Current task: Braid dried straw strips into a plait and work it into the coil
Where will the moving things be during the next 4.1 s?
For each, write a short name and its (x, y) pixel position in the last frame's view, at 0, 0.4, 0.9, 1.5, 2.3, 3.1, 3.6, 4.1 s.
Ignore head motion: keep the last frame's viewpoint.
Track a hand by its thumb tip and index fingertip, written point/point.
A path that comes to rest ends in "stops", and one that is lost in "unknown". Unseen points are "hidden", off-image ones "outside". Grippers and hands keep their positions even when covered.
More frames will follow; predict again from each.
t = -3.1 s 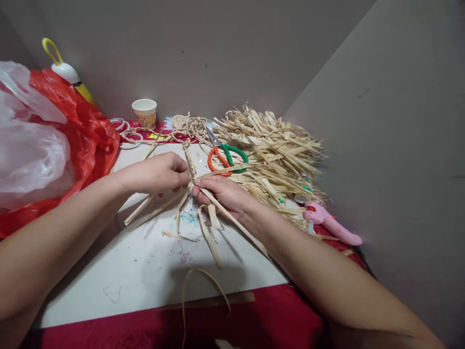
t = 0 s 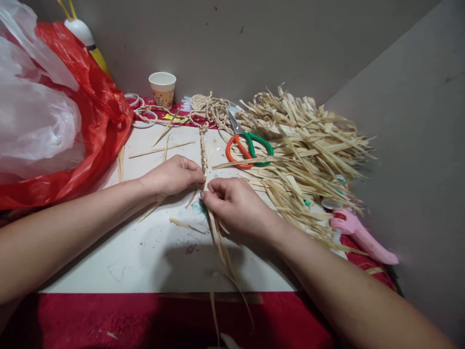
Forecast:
braided straw plait with loose ends: (205, 169) (207, 167) (205, 165) (200, 163) (199, 159) (200, 160) stops
single dried straw strip: hidden hidden hidden (260, 172) (278, 194) (245, 217) (271, 211) (249, 221)
left hand: (205, 182)/(202, 187) (211, 181)/(205, 184) (205, 177)/(202, 179) (201, 178)/(196, 181) (202, 172)/(197, 175) (206, 177)/(204, 182) (207, 175)/(204, 181) (207, 176)/(205, 184)
right hand: (206, 194)/(216, 205) (200, 203)/(204, 209) (208, 246)/(210, 249) (236, 165)/(235, 164) (247, 160)/(241, 154) (215, 195)/(215, 199) (234, 174)/(236, 173) (230, 190)/(220, 182)

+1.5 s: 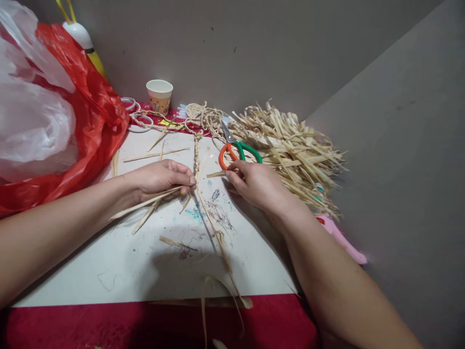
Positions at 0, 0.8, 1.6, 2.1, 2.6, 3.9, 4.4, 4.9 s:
single dried straw strip: (251, 179) (268, 202) (238, 223) (262, 218) (242, 227) (231, 249) hidden hidden
left hand: (197, 184)/(192, 188) (197, 179)/(193, 181) (201, 184)/(199, 188) (203, 182)/(199, 187) (202, 183)/(200, 191) stops
right hand: (229, 173)/(228, 171) (240, 169)/(235, 163) (210, 202)/(210, 205) (229, 183)/(231, 181) (225, 197)/(215, 189) (200, 199)/(201, 198) (199, 210)/(208, 214) (211, 198)/(226, 214)

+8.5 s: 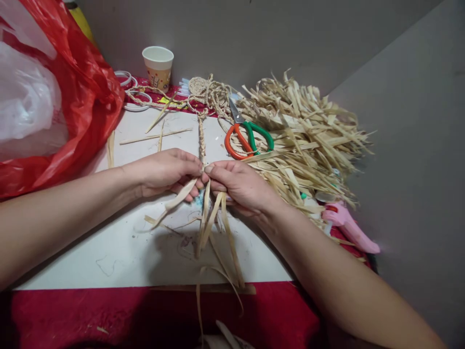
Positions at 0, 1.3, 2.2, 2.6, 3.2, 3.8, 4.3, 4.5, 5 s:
left hand: (203, 174)/(207, 180) (204, 175)/(193, 184) (205, 174)/(197, 185) (202, 176)/(194, 185) (205, 172)/(197, 178) (214, 170)/(198, 181) (208, 171)/(196, 184) (203, 177)/(203, 181) (201, 200)/(205, 190)
right hand: (203, 168)/(206, 181) (204, 176)/(207, 181) (207, 173)/(210, 181) (206, 179)/(208, 186) (198, 189)/(203, 184) (197, 168)/(204, 183) (200, 172)/(218, 183) (204, 176)/(215, 189) (203, 178)/(215, 194)

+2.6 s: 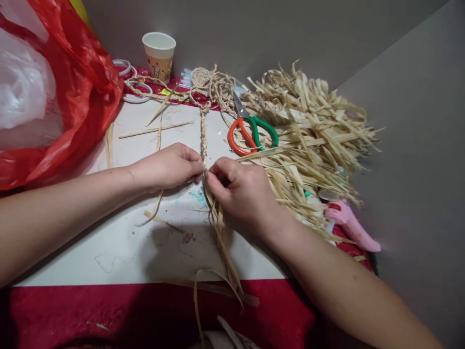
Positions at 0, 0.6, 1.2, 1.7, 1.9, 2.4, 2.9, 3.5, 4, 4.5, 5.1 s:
left hand: (205, 172)/(197, 181) (208, 167)/(200, 174) (218, 165)/(201, 176) (211, 166)/(199, 179) (206, 173)/(206, 177) (203, 197)/(208, 186) (201, 204)/(215, 192) (207, 155)/(207, 152) (206, 175)/(202, 179) (204, 173)/(199, 182) (203, 175)/(194, 182)
right hand: (209, 175)/(210, 182) (201, 185)/(205, 180) (201, 163)/(207, 179) (204, 168)/(222, 179) (207, 171)/(219, 185) (207, 174)/(218, 190) (204, 168)/(203, 187) (205, 170)/(213, 181) (202, 172)/(209, 183) (208, 178)/(214, 190) (212, 178)/(222, 192)

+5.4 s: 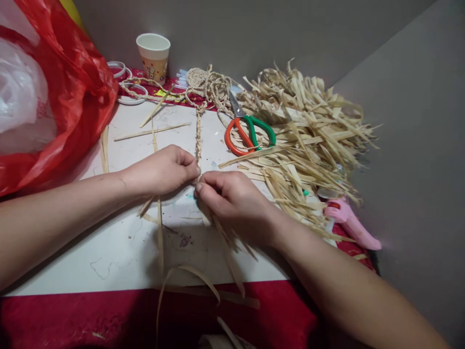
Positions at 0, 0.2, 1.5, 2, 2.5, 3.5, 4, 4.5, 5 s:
left hand: (202, 176)/(192, 185) (208, 173)/(197, 182) (200, 178)/(199, 185) (199, 191)/(192, 196) (208, 213)/(197, 221) (206, 179)/(200, 190) (201, 178)/(192, 188) (209, 181)/(198, 184) (207, 171)/(196, 174)
right hand: (200, 187)/(209, 204) (198, 188)/(202, 202) (202, 172)/(212, 189) (203, 177)/(214, 195) (204, 172)/(207, 184) (203, 182)/(202, 195) (205, 185)/(220, 198) (196, 200)/(205, 212) (218, 152)/(221, 173)

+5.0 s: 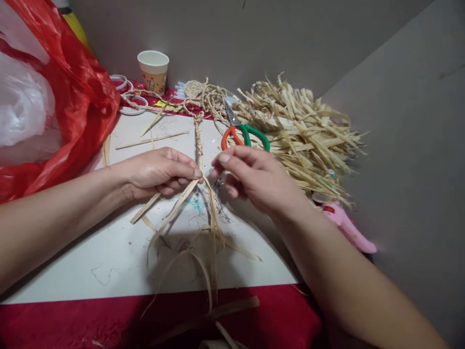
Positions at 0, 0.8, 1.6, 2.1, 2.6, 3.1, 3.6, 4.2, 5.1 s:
left hand: (204, 178)/(194, 180) (195, 185)/(184, 197) (190, 216)/(182, 223) (200, 187)/(198, 195) (204, 190)/(195, 197) (202, 190)/(191, 197) (205, 187)/(198, 189) (213, 184)/(202, 187) (207, 187)/(203, 196)
right hand: (214, 161)/(218, 179) (204, 187)/(211, 201) (201, 180)/(202, 193) (199, 184)/(203, 198) (201, 190)/(213, 204) (208, 192)/(217, 201) (201, 216)/(210, 228) (201, 181)/(215, 196) (201, 183)/(212, 196)

